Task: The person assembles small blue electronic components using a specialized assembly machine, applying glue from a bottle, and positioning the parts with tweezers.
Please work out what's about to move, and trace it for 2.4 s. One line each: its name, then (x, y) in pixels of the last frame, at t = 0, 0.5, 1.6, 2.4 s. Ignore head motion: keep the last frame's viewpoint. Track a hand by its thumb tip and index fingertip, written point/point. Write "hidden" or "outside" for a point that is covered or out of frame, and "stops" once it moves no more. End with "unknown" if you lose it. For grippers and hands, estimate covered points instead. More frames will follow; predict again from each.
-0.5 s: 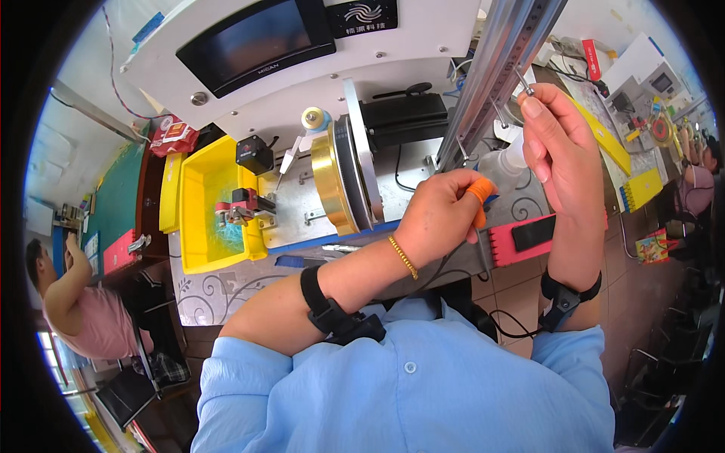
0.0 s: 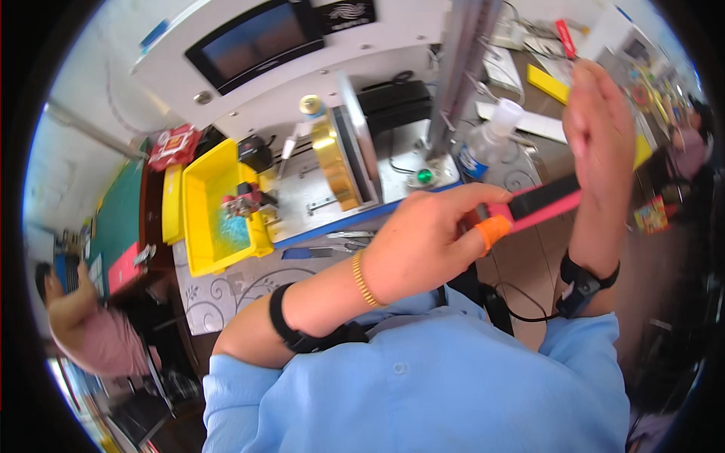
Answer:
left hand: (492, 224)/(500, 200) (500, 238)/(519, 202) (485, 241)/(501, 214) (480, 247)/(500, 215)
right hand: (588, 82)/(571, 74) (665, 306)/(671, 294) (535, 237)/(538, 235) (534, 232)/(535, 232)

